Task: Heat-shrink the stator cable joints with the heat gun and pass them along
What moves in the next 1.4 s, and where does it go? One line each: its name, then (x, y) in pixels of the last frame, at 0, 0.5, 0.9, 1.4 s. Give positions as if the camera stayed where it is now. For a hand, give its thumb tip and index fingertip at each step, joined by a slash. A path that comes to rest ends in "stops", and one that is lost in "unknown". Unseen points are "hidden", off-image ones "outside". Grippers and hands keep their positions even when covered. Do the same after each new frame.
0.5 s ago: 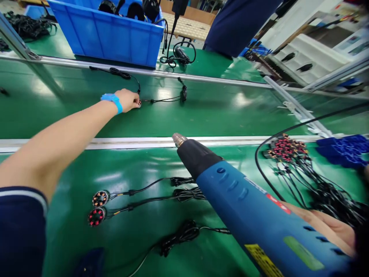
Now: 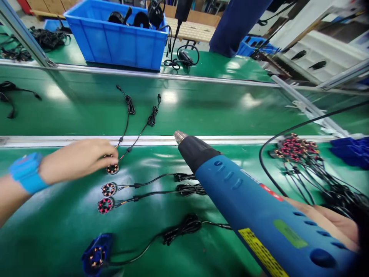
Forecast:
blue heat gun: hidden hidden (226, 223) (221, 243)
stator with black cable: (125, 131) (132, 137) (134, 134) (124, 146)
stator with black cable: (138, 137) (141, 137) (144, 139) (149, 139)
left hand: (119, 155)/(119, 154) (168, 117)/(156, 111) (168, 115)/(164, 105) (180, 122)/(172, 106)

